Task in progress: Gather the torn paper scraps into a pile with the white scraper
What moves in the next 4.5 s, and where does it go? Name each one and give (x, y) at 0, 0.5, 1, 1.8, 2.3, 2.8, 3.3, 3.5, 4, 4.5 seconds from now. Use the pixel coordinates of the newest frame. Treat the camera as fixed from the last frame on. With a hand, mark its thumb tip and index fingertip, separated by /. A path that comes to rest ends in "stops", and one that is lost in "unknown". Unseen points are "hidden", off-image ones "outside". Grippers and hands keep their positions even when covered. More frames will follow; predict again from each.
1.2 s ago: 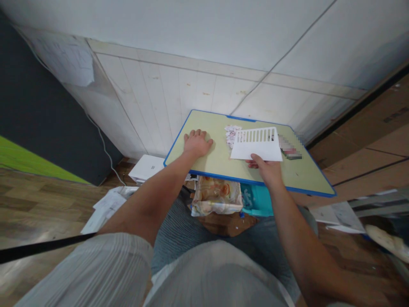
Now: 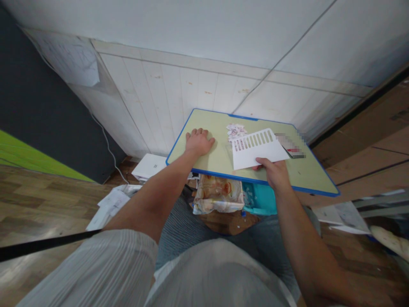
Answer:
white slotted plastic scraper: (258, 149) (255, 152) (260, 148) (260, 139) (261, 140) (256, 141) (249, 144) (248, 146) (246, 149) (273, 142)
right hand: (254, 158)/(258, 157) (253, 161)/(257, 160) (256, 157)/(261, 152) (252, 148)/(254, 149) (254, 149)/(257, 149) (250, 152)/(253, 153) (245, 157)/(250, 167) (245, 158)/(249, 166) (244, 161)/(251, 168) (265, 150)/(270, 150)

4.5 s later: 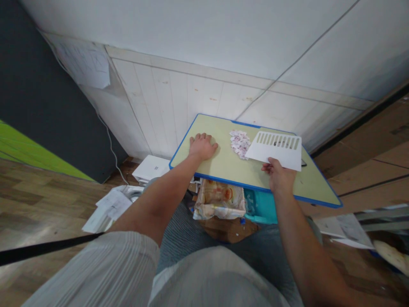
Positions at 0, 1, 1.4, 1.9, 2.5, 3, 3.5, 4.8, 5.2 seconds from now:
white slotted plastic scraper: (276, 150) (266, 150) (269, 149) (273, 150) (272, 154) (275, 159) (283, 159) (275, 153) (279, 155)
right hand: (268, 158)/(273, 158) (258, 158)/(261, 160) (260, 158)/(263, 162) (264, 158)/(266, 161) (269, 162)/(271, 161) (277, 165)/(282, 164) (284, 165)/(289, 163) (269, 162)/(273, 161) (275, 164)/(280, 162)

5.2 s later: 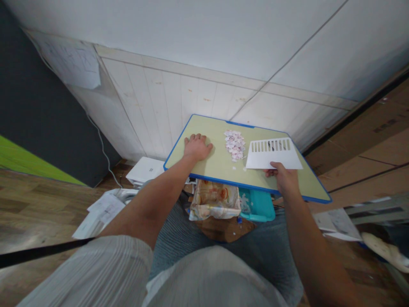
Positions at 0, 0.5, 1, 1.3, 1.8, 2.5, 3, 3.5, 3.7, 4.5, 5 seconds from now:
white slotted plastic scraper: (272, 154) (269, 162) (270, 153) (264, 154) (266, 158) (275, 166) (276, 166) (262, 149) (262, 148) (268, 154) (275, 157)
right hand: (268, 163)/(273, 161) (273, 167)/(276, 159) (265, 164)/(269, 165) (261, 165)/(266, 177) (264, 165)/(269, 167) (274, 172)/(280, 169) (278, 172)/(282, 161) (256, 157)/(260, 159) (255, 157)/(260, 159) (262, 160)/(265, 161) (271, 164)/(273, 165)

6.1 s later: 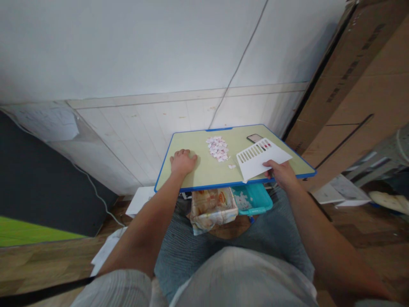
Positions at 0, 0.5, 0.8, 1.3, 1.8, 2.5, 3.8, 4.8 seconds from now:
white slotted plastic scraper: (261, 159) (259, 150) (259, 150) (263, 153) (261, 158) (260, 150) (262, 150) (262, 157)
right hand: (262, 163)/(265, 162) (255, 158)/(259, 156) (255, 158)/(258, 157) (261, 159)/(263, 159) (261, 162)/(264, 159) (254, 157)/(258, 158) (258, 158)/(261, 158) (261, 161)/(264, 160)

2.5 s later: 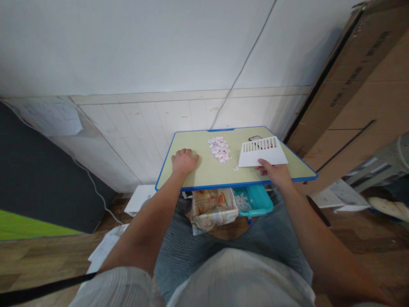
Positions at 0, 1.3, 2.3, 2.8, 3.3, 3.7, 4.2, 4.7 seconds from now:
right hand: (255, 159)/(260, 160) (259, 160)/(262, 160) (263, 163)/(265, 162) (256, 157)/(259, 159) (256, 156)/(260, 157) (253, 159)/(256, 163) (254, 162)/(259, 163) (259, 164)/(263, 165)

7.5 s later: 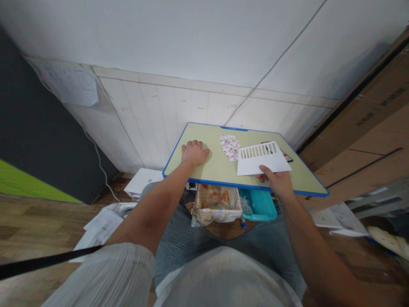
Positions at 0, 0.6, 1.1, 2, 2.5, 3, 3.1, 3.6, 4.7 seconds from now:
white slotted plastic scraper: (262, 159) (254, 162) (255, 154) (260, 151) (275, 154) (275, 155) (273, 155) (268, 153) (255, 158)
right hand: (256, 165)/(261, 169) (251, 168)/(255, 170) (251, 161)/(256, 164) (251, 157)/(256, 161) (268, 158)/(270, 162) (269, 159)/(270, 162) (267, 159)/(269, 161) (260, 159)/(265, 162) (253, 166)/(257, 171)

